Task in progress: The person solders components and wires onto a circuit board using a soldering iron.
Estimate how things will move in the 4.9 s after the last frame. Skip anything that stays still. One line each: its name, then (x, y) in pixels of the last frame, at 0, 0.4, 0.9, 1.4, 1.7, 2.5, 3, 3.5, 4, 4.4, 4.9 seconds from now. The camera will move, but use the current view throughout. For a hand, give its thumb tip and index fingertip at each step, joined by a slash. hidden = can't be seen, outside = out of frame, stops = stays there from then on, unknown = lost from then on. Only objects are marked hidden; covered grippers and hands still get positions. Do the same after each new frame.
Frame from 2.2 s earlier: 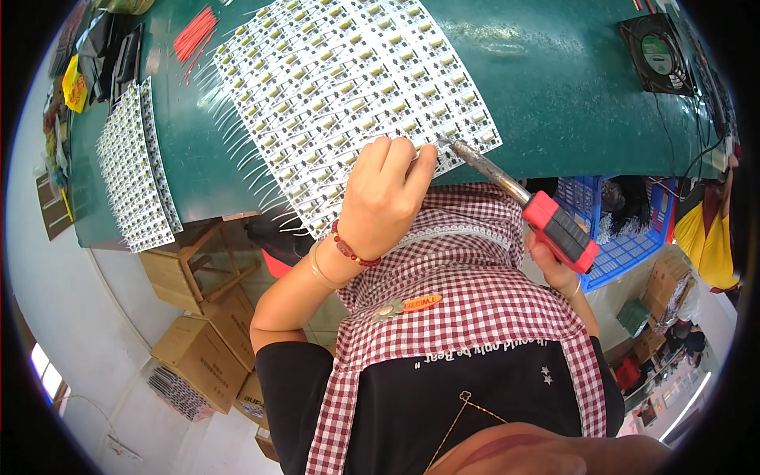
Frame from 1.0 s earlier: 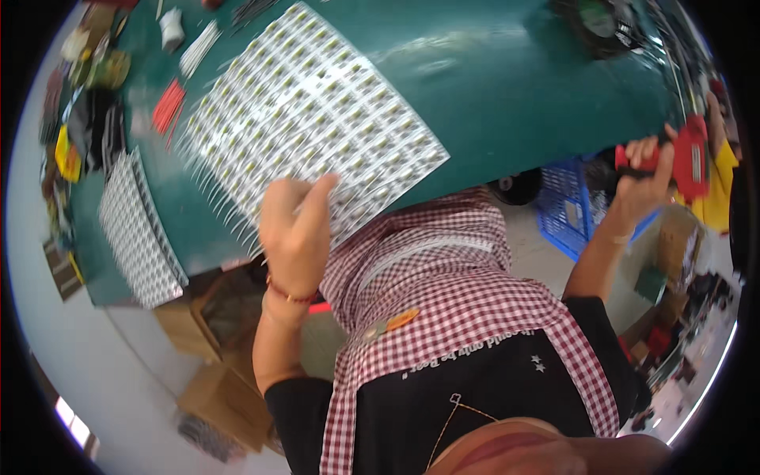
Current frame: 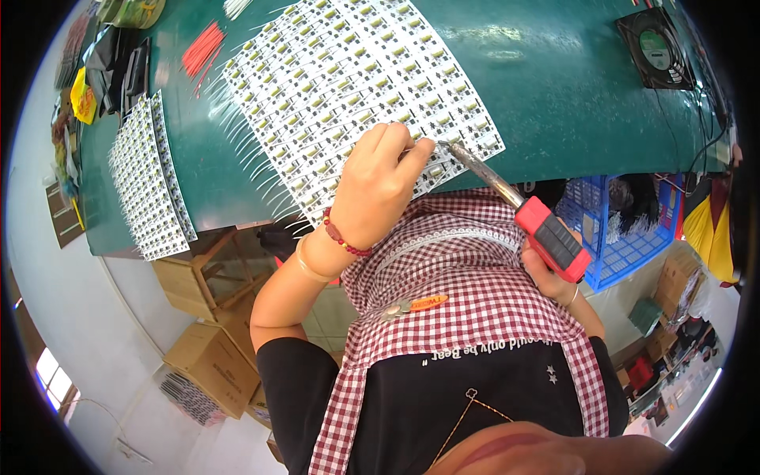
red soldering gun: (533, 215) (542, 211) (543, 206) (534, 198) (530, 202) (548, 198) (548, 197) (533, 198) (540, 204) (555, 197) (537, 185)
left hand: (409, 163)/(423, 145) (406, 158)/(427, 143) (403, 160)/(425, 146) (409, 159)/(425, 140) (412, 158)/(425, 138) (416, 156)/(426, 137) (400, 152)/(415, 133) (403, 146)/(420, 131) (406, 146)/(421, 130) (396, 142)/(409, 128) (401, 145)/(419, 126)
right hand: (522, 254)/(526, 238) (526, 257)/(528, 240) (528, 252)/(527, 235) (521, 247)/(521, 229) (521, 244)/(522, 229) (527, 244)/(528, 228) (529, 240)/(528, 222) (519, 242)/(519, 225) (523, 248)/(524, 236) (530, 240)/(531, 220) (526, 231)/(523, 198)

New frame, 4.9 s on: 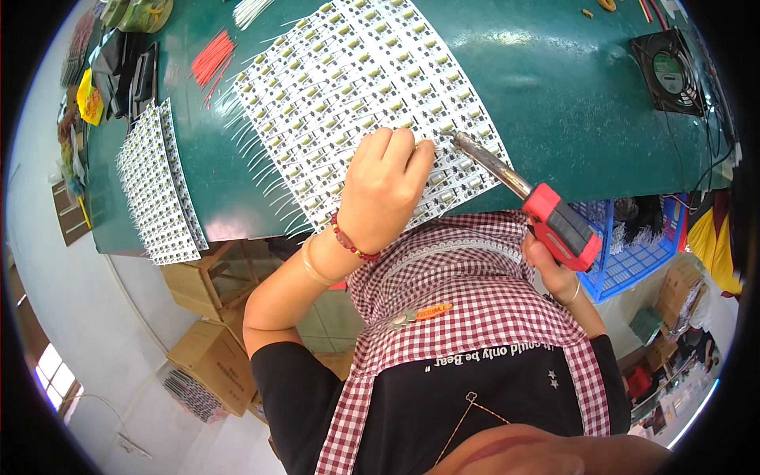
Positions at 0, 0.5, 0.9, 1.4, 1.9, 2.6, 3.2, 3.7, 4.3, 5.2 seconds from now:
left hand: (411, 164)/(429, 145) (414, 161)/(429, 144) (417, 158)/(428, 144) (416, 164)/(429, 148) (417, 162)/(429, 149) (403, 148)/(424, 139) (404, 149)/(423, 139) (406, 150)/(419, 141) (406, 151)/(418, 140) (405, 142)/(416, 133)
right hand: (530, 246)/(528, 214) (523, 251)/(521, 235) (528, 249)/(527, 234) (521, 250)/(522, 236) (529, 252)/(528, 238) (523, 245)/(524, 231) (522, 254)/(524, 238) (522, 250)/(523, 233) (530, 247)/(528, 226) (523, 238)/(522, 217)

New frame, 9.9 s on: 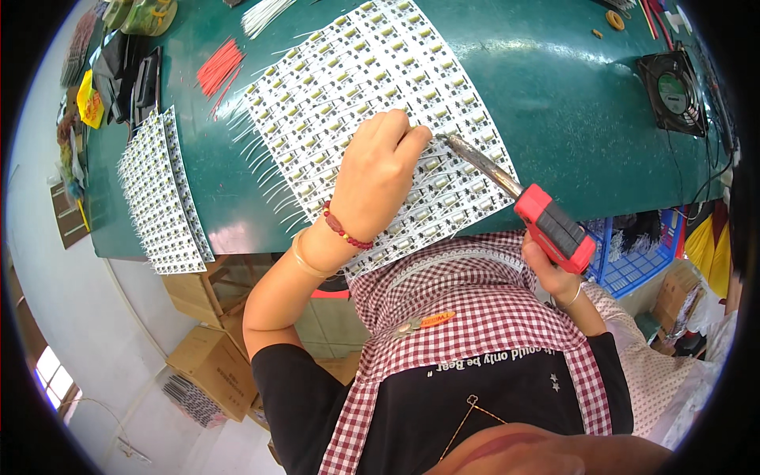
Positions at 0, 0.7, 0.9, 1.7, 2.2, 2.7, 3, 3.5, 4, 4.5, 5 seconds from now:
red soldering gun: (533, 203) (547, 202) (557, 200) (567, 190) (574, 184) (537, 198) (533, 200) (546, 197) (535, 197) (543, 198) (548, 193)
large white circuit board panel: (372, 131) (372, 131) (372, 131) (374, 128) (375, 148) stops
left hand: (405, 147)/(423, 139) (411, 147)/(424, 140) (412, 147)/(425, 141) (420, 172)/(421, 167) (407, 172)/(411, 166) (406, 164)/(416, 157) (411, 165)/(418, 158) (407, 165)/(416, 159) (407, 152)/(413, 145) (409, 150)/(416, 146) (403, 140)/(405, 137)
right hand: (522, 249)/(522, 232) (527, 249)/(527, 233) (535, 247)/(535, 211) unknown

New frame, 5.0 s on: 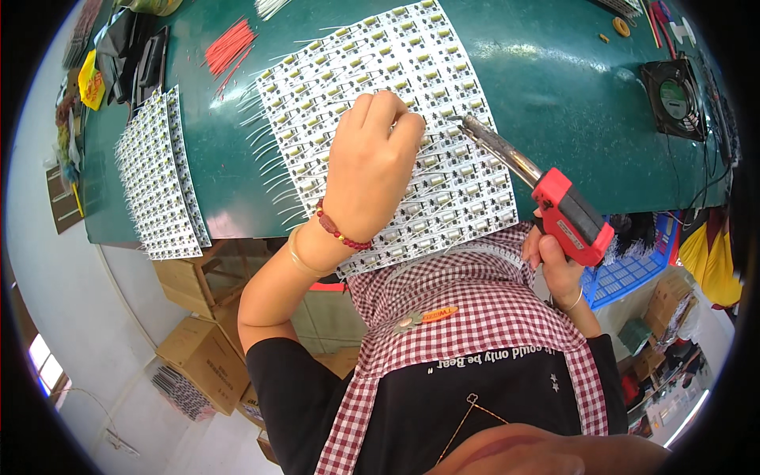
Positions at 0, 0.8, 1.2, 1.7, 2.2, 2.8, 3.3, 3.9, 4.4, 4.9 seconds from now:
red soldering gun: (552, 190) (538, 181) (538, 183) (535, 184) (565, 181) (631, 154) (653, 168) (659, 170) (588, 105) (574, 116)
small bunch of white wires: hidden hidden hidden hidden hidden hidden hidden (502, 31) (533, 182) (513, 184)
left hand: (411, 129)/(414, 126) (416, 131)/(426, 97) (417, 130)/(429, 95) (416, 131)/(428, 96) (415, 131)/(426, 96) (416, 48)/(422, 35) outside (496, 27)/(494, 21) (519, 182)/(518, 183) (498, 188)/(497, 185)
right hand: (538, 239)/(535, 207) (531, 228)/(524, 212) (530, 232)/(525, 211) (523, 231)/(522, 204) (551, 230)/(543, 200) (625, 191)/(602, 166) (644, 203)/(624, 177) (637, 210)/(627, 175) (554, 177)/(559, 137) (532, 187)/(540, 173)

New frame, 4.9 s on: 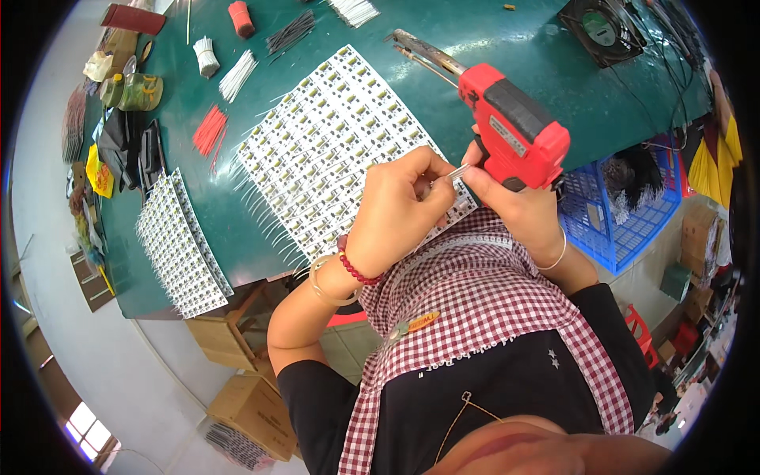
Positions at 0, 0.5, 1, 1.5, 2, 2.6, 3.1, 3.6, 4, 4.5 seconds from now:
red soldering gun: (483, 90) (478, 100) (496, 124) (492, 159) (502, 166) (491, 148) (487, 156) (488, 155) (502, 149) (501, 142)
small bunch of white wires: (452, 175) (457, 182) (365, 154) hidden hidden hidden hidden hidden hidden hidden
left hand: (444, 183)/(443, 180) (446, 186)/(448, 184) (353, 164)/(355, 157) (353, 162)/(369, 146) (362, 162)/(367, 152) (359, 156)/(370, 143) (362, 158)/(373, 143) (362, 158)/(372, 145) (362, 159)/(372, 147) (342, 163)/(349, 147)
right hand: (466, 171)/(471, 156) (468, 178)/(468, 158) (500, 179)/(489, 150) (495, 212)/(496, 196) (499, 222)/(500, 204) (499, 198)/(492, 178) (491, 211)/(490, 187) (493, 211)/(492, 186) (503, 200)/(498, 172) (505, 194)/(498, 169)

